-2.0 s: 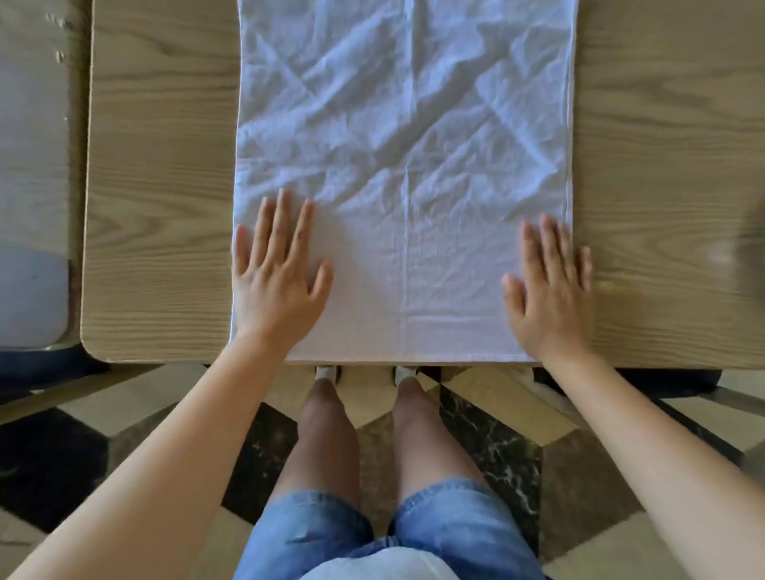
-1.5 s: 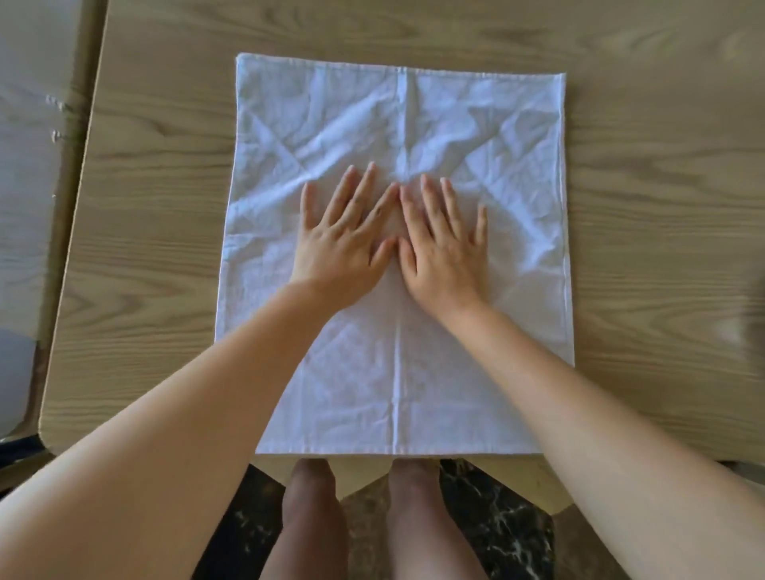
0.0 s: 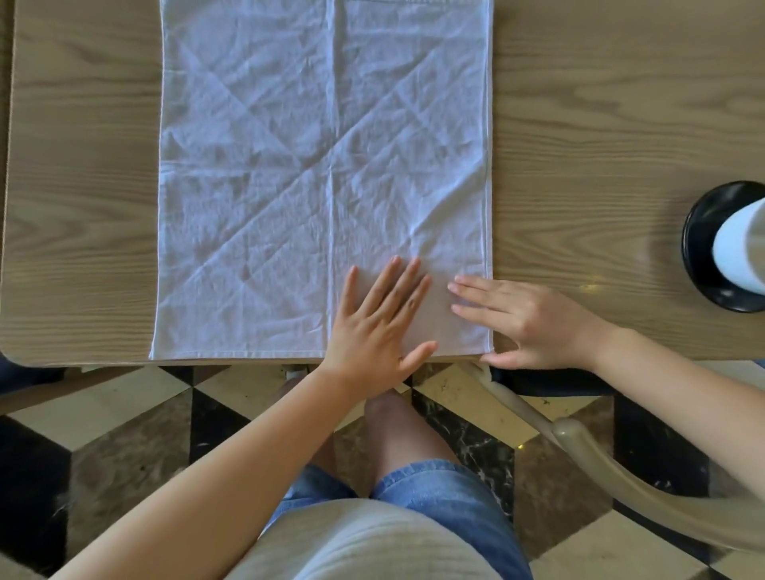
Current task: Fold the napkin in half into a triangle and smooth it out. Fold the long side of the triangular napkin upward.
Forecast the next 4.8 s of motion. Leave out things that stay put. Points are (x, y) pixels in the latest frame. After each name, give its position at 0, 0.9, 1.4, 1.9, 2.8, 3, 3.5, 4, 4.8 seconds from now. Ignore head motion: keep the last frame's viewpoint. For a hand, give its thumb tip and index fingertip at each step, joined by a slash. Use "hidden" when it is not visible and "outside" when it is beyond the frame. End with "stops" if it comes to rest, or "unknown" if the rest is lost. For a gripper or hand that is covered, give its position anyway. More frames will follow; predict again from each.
white cloth napkin: (326, 167) (321, 166) (255, 124) (253, 110) (262, 84) (262, 84) (262, 84) (262, 84) (276, 112)
left hand: (433, 336)/(419, 277) (373, 276)/(374, 302) (236, 232)/(236, 237) (154, 223)/(157, 216) (225, 255)/(205, 209) (227, 256)/(206, 211) (266, 179)/(245, 125) (242, 80)/(231, 22) (249, 3)/outside
right hand: (481, 353)/(455, 301) (415, 215)/(409, 207) (228, 34)/(234, 41) (190, 9)/(200, 22) (215, 188)/(191, 134) (243, 232)/(231, 179) (332, 122)/(336, 67) (429, 84)/(448, 32) (432, 14)/outside

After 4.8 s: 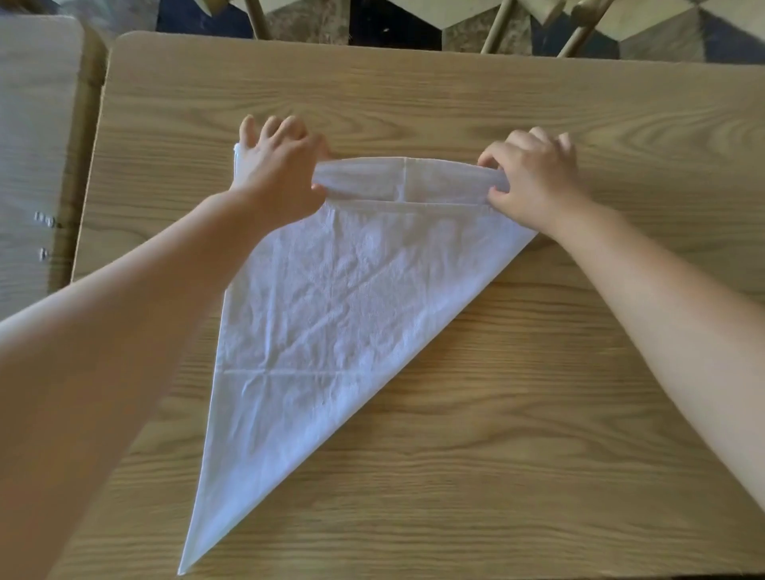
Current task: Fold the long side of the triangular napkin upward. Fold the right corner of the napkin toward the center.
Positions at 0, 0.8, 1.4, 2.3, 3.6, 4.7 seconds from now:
white cloth napkin: (341, 293) (338, 312) (351, 309) (362, 306) (350, 383) (332, 358)
left hand: (313, 180)/(318, 148) (281, 233)/(284, 232) (361, 230)/(354, 181) (367, 219)/(314, 173) (456, 360)/(444, 296) (415, 338)/(403, 279)
right hand: (496, 184)/(491, 165) (547, 237)/(538, 230) (481, 214)/(492, 169) (557, 230)/(553, 233) (662, 505)/(625, 468) (404, 224)/(396, 224)

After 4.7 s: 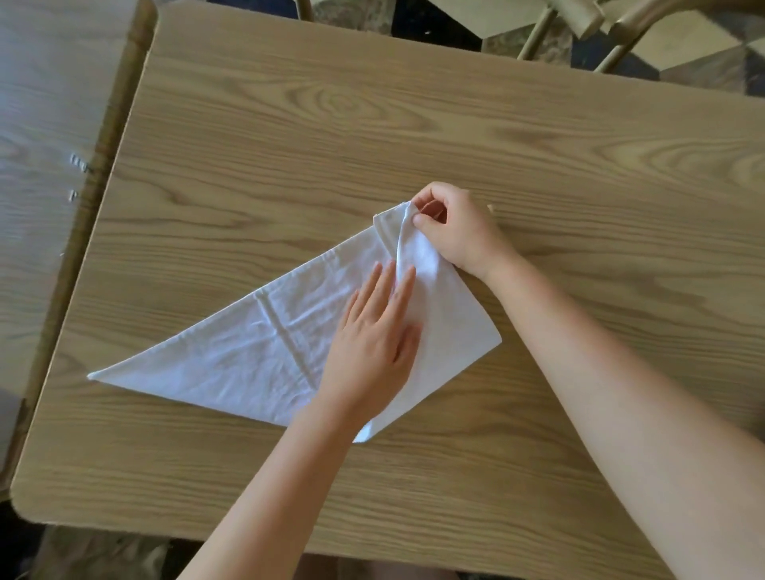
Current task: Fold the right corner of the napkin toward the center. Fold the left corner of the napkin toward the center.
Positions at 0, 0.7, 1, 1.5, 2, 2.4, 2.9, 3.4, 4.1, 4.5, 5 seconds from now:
white cloth napkin: (329, 329) (327, 336) (327, 336) (327, 336) (327, 336) (325, 324) (310, 338) (333, 347) (356, 321) stops
left hand: (411, 321)/(407, 263) (422, 376)/(424, 331) (422, 413)/(406, 361) (388, 472)/(387, 411) (209, 417)/(161, 364) (129, 370)/(104, 344) (134, 336)/(130, 346) (221, 284)/(288, 301) (352, 319)/(343, 267) (319, 312)/(299, 257) (319, 454)/(334, 401)
right hand: (415, 212)/(408, 211) (393, 226)/(384, 178) (408, 256)/(411, 200) (427, 338)/(409, 291) (355, 368)/(348, 310) (276, 388)/(273, 327) (229, 370)/(241, 314) (338, 266)/(334, 281) (369, 245)/(358, 196) (363, 259)/(358, 208) (363, 258)/(359, 207)

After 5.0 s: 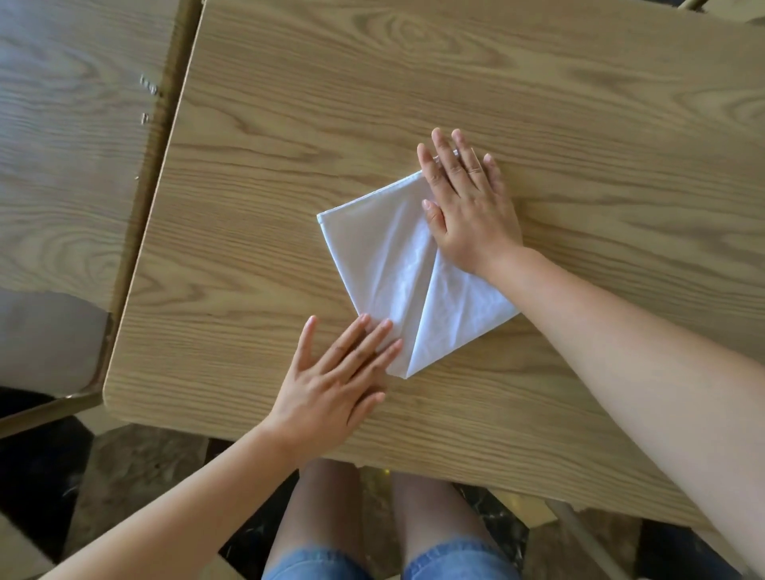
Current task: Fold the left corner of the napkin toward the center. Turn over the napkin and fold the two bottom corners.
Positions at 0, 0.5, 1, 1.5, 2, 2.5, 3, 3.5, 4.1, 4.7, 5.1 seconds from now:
white cloth napkin: (418, 261) (418, 261) (432, 260) (438, 258) outside (495, 261) (495, 261) (495, 261) (488, 301) (492, 283) (498, 269)
left hand: (381, 382)/(393, 336) (416, 217)/(410, 159) (391, 209)/(394, 181) (395, 190)/(395, 188) outside (447, 304)/(453, 257) (471, 374)/(466, 290) (446, 405)/(449, 333) (409, 331)/(420, 328) (421, 315)/(418, 303) (424, 299)/(450, 262)
right hand: (430, 199)/(427, 146) (457, 211)/(471, 159) (479, 227)/(509, 178) (489, 211)/(489, 196) outside (513, 294)/(520, 246) (479, 322)/(489, 264) (486, 378)/(484, 323) (522, 342)/(506, 344) (514, 322)/(509, 316) (523, 289)/(525, 292)

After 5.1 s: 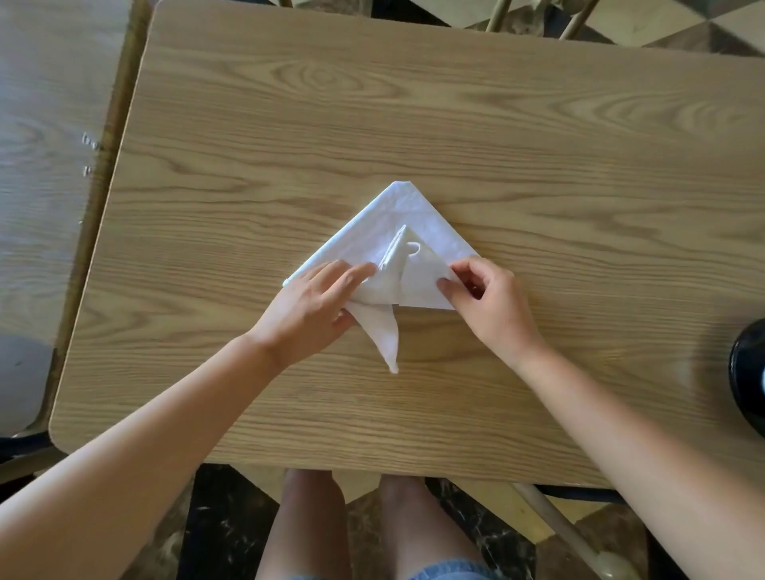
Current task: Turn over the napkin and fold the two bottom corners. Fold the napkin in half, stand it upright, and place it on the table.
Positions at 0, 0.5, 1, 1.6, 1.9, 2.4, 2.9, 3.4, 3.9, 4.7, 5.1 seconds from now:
white cloth napkin: (398, 261) (399, 239) (401, 236) (402, 238) (402, 238) (402, 238) (402, 238) (415, 245) (414, 229) (377, 247) (373, 257)
left hand: (352, 301)/(367, 264) (359, 254)/(353, 251) (385, 235)/(359, 222) (379, 235)/(391, 189) (388, 243)/(389, 205) (337, 247)/(352, 210) (421, 247)/(421, 193) (427, 245)/(419, 196) (380, 205)/(398, 219) (384, 193)/(377, 194) (364, 187)/(361, 150)
right hand: (438, 281)/(441, 283) (444, 243)/(444, 248) (448, 223)/(454, 235) (431, 237)/(433, 192) (402, 247)/(413, 208) (440, 268)/(435, 227) (450, 266)/(473, 222) (484, 272)/(495, 281) (486, 222)/(499, 224) (350, 285)/(336, 282) (372, 264)/(385, 226)

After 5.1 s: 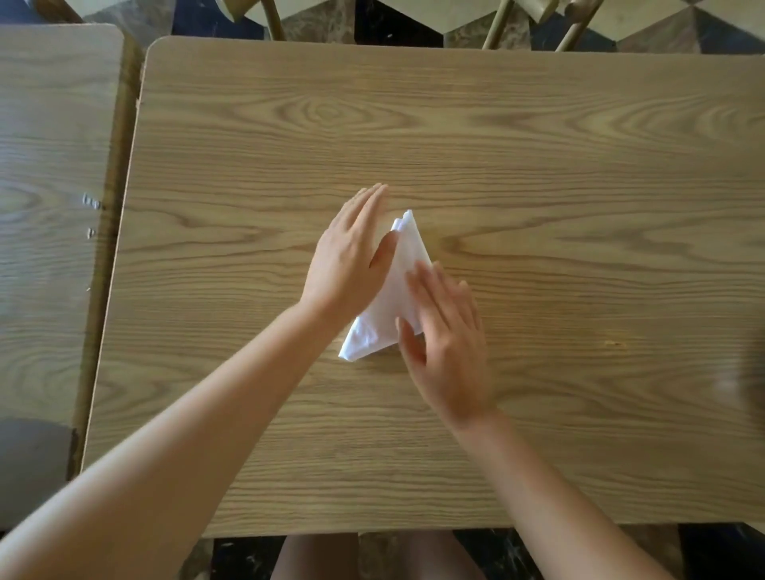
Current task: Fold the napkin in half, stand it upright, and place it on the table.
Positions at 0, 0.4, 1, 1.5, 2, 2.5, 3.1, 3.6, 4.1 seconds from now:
white cloth napkin: (394, 293) (394, 293) (394, 293) (394, 293) (410, 308) (442, 332) (575, 446) outside outside
left hand: (387, 230)/(380, 190) (384, 322)/(382, 280) (384, 323)/(383, 278) (375, 352)/(381, 304) (397, 319)/(394, 326) (453, 362)/(446, 337) (584, 533)/(582, 469) outside outside
right hand: (403, 312)/(413, 270) (408, 299)/(408, 253) (399, 278)/(389, 235) (402, 295)/(388, 245) (439, 322)/(441, 297) (480, 339)/(482, 312) (704, 520)/(711, 510) outside outside

